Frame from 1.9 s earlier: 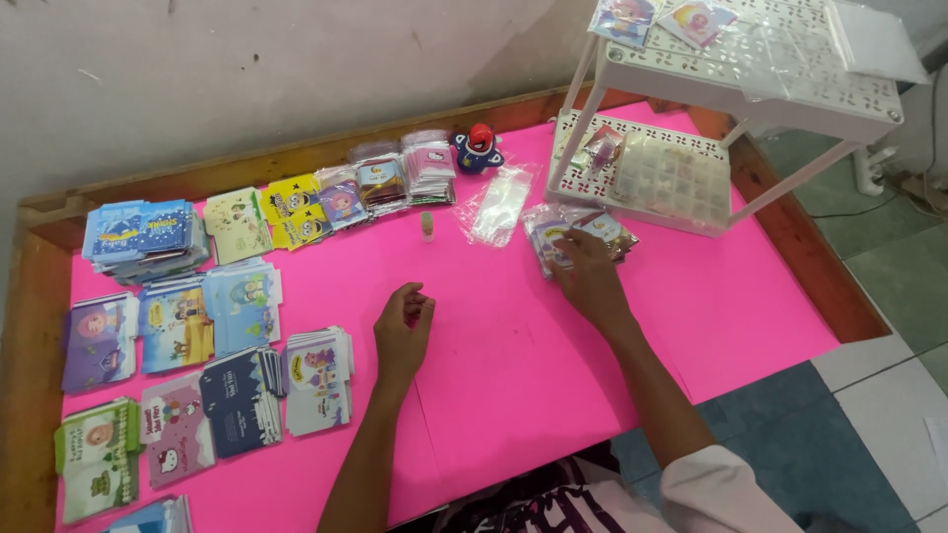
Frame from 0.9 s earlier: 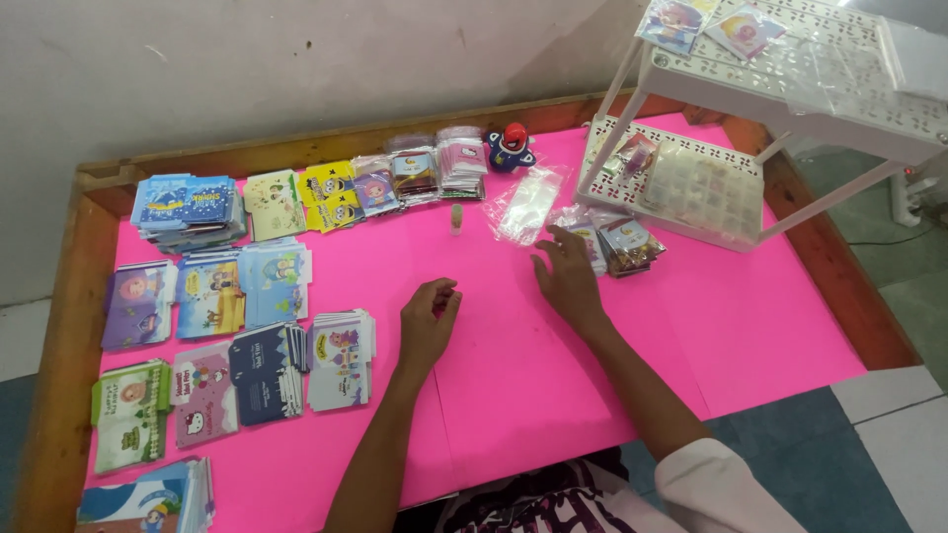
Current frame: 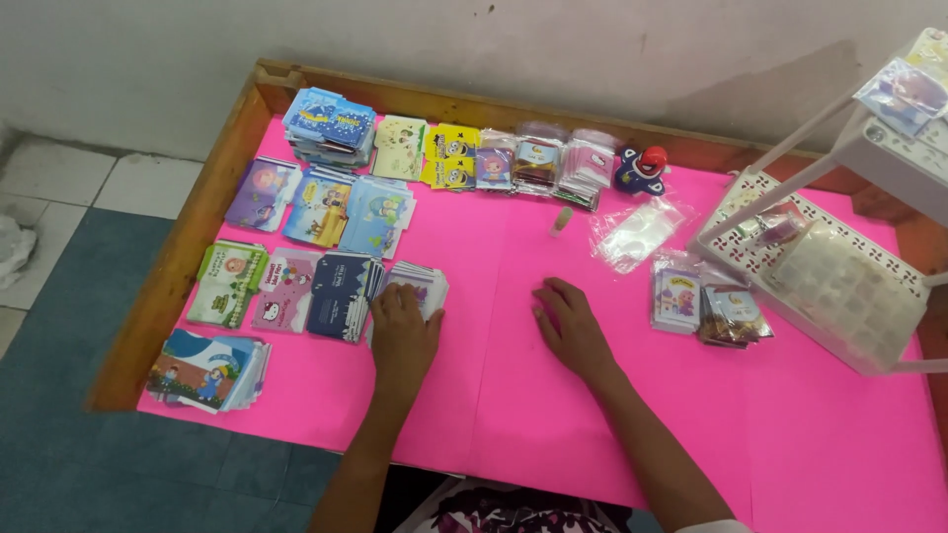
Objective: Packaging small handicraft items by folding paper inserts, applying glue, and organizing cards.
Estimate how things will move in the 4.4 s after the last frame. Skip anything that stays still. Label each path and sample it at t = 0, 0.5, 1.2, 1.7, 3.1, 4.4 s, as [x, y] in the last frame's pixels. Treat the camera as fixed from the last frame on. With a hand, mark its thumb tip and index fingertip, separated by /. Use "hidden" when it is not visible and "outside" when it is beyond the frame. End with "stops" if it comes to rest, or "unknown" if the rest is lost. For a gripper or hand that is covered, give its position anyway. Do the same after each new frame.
white paper envelope with cartoon print: [413, 295] [405, 293] [524, 332] [541, 301] [536, 290] [541, 303]
small glue bottle: [561, 221] [561, 221] [561, 221] [561, 221] [608, 284] [572, 301]
left hand: [438, 308]/[409, 288] [421, 297]/[416, 298] [522, 307]/[517, 306] [528, 295]/[499, 255] [533, 280]/[535, 275] [533, 287]/[548, 281]
right hand: [538, 310]/[536, 292] [537, 310]/[536, 291] [574, 295]/[553, 286] [577, 283]/[575, 280] [589, 275]/[594, 270] [558, 298]/[567, 301]

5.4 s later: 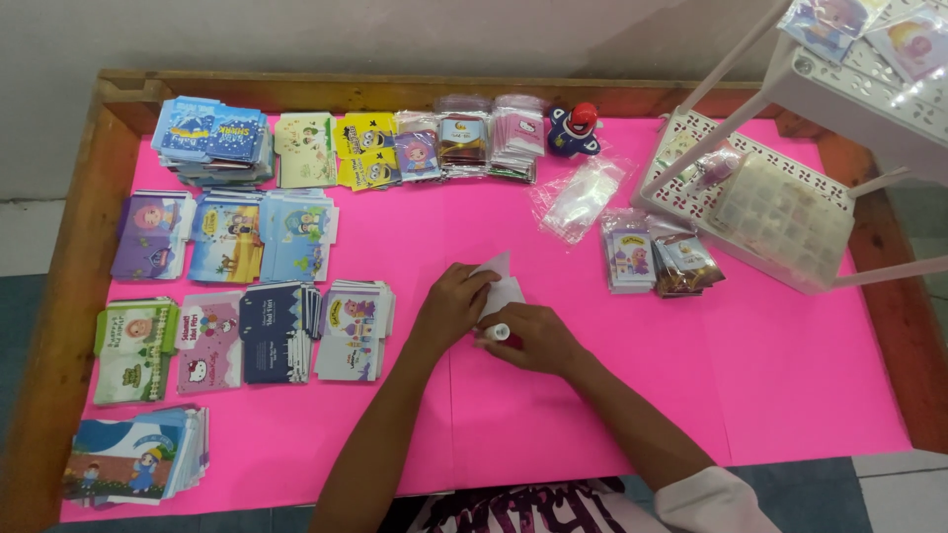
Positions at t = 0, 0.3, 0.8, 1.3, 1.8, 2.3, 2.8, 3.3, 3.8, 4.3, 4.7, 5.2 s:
small glue bottle: [495, 333] [522, 310] [529, 287] [513, 314] [517, 314] [528, 299] [529, 282] [528, 287] [498, 332] [499, 333] [522, 288] [524, 288]
right hand: [481, 342]/[481, 328] [510, 318]/[517, 310] [515, 291]/[522, 283] [500, 321]/[509, 314] [499, 320]/[504, 316] [511, 305]/[517, 298] [511, 287]/[515, 276] [509, 290]/[515, 280] [481, 338]/[479, 328] [482, 341]/[481, 332] [507, 293]/[509, 281] [508, 292]/[510, 277]

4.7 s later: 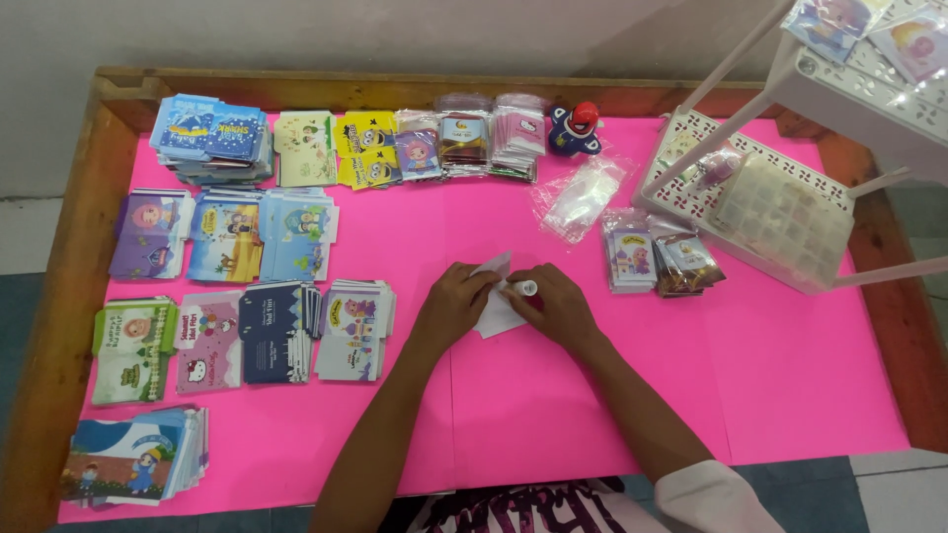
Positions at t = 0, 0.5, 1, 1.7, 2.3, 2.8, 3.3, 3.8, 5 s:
white paper envelope with cartoon print: [495, 296] [495, 296] [497, 291] [495, 296] [498, 293] [498, 291] [497, 281] [490, 267] [492, 270]
small glue bottle: [523, 287] [525, 287] [499, 334] [515, 318] [544, 255] [505, 201] [497, 199] stops
left hand: [487, 284]/[497, 279] [487, 283]/[496, 279] [488, 285]/[495, 279] [487, 283]/[496, 278] [494, 283]/[498, 274] [511, 341]/[503, 312] [508, 316]/[496, 311] [496, 304]/[487, 299] [489, 307]/[485, 300]
right hand: [508, 292]/[510, 280] [509, 291]/[511, 276] [480, 341]/[480, 330] [500, 325]/[504, 317] [537, 263]/[552, 237] [493, 210]/[508, 192] [506, 282]/[513, 275] [517, 296]/[520, 293] [512, 301]/[523, 293]

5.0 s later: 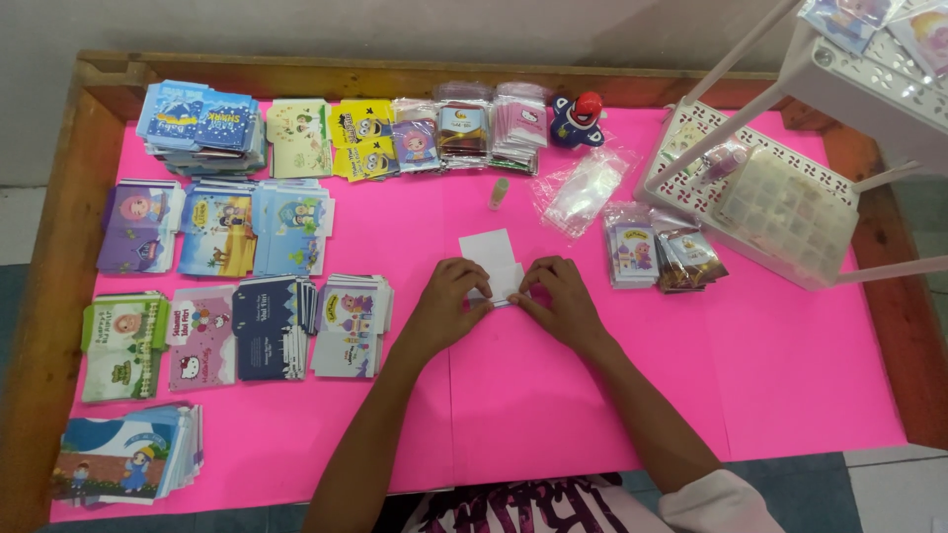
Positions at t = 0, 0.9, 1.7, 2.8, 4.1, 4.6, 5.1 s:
left hand: [489, 304]/[485, 297] [482, 308]/[488, 290] [478, 312]/[486, 287] [474, 312]/[486, 285] [475, 313]/[487, 284] [479, 313]/[485, 275] [501, 298]/[482, 293]
right hand: [512, 298]/[524, 290] [496, 308]/[502, 309] [491, 309]/[503, 310] [526, 306]/[538, 304] [518, 306]/[531, 307] [520, 301]/[532, 298] [515, 280]/[524, 260]

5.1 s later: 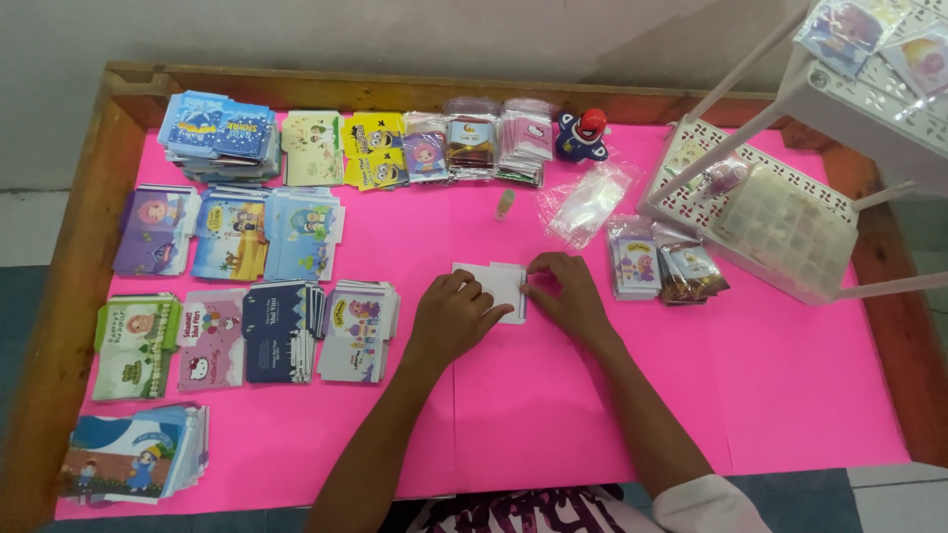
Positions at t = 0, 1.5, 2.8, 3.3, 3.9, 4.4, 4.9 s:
white paper envelope with cartoon print: [492, 292] [503, 318] [501, 319] [505, 340] [519, 329] [505, 345] [506, 349]
left hand: [505, 307]/[487, 302] [503, 292]/[497, 288] [498, 293]/[499, 291] [503, 306]/[505, 300] stops
right hand: [520, 289]/[528, 270] [522, 307]/[515, 297] [514, 292]/[511, 289] [516, 291]/[516, 295] [533, 279]/[531, 284] [510, 301]/[511, 303] [515, 298]/[513, 299]

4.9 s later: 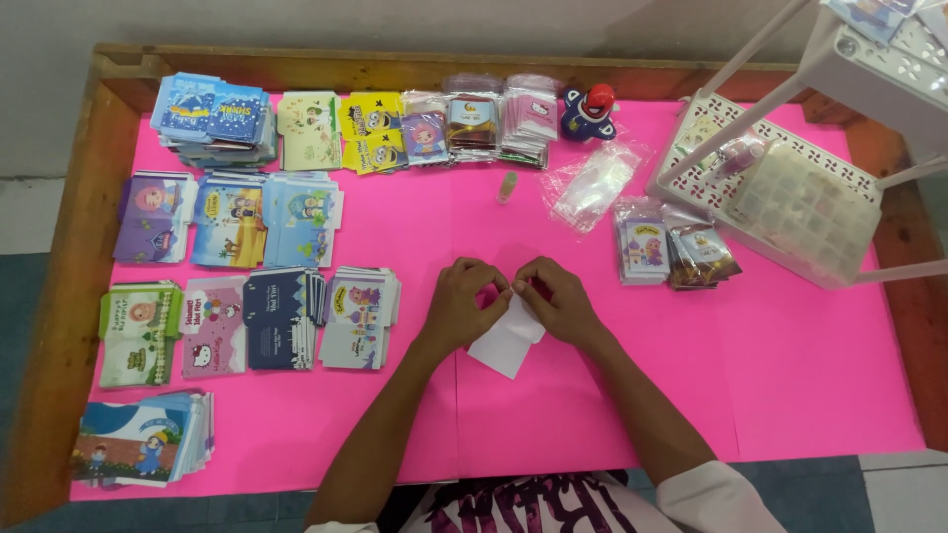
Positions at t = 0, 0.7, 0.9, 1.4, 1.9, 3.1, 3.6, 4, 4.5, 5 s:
white paper envelope with cartoon print: [508, 335] [518, 319] [515, 328] [511, 327] [520, 324] [519, 256] [515, 257] [511, 252] [503, 278] [500, 295]
left hand: [506, 294]/[506, 292] [505, 300]/[503, 298] [510, 295]/[510, 286] [506, 292]/[506, 289] [511, 296]/[510, 289] [510, 291]/[498, 248] [501, 269]/[497, 264] [491, 262]/[488, 258] [495, 286]/[476, 297] [482, 292]/[488, 286]
right hand: [517, 283]/[515, 284] [534, 267]/[532, 272] [523, 277]/[523, 281] [521, 276]/[518, 280] [524, 275]/[521, 276] [528, 263]/[552, 237] [524, 270]/[548, 229] [523, 271]/[542, 238] [522, 273]/[529, 241] [508, 280]/[506, 264]

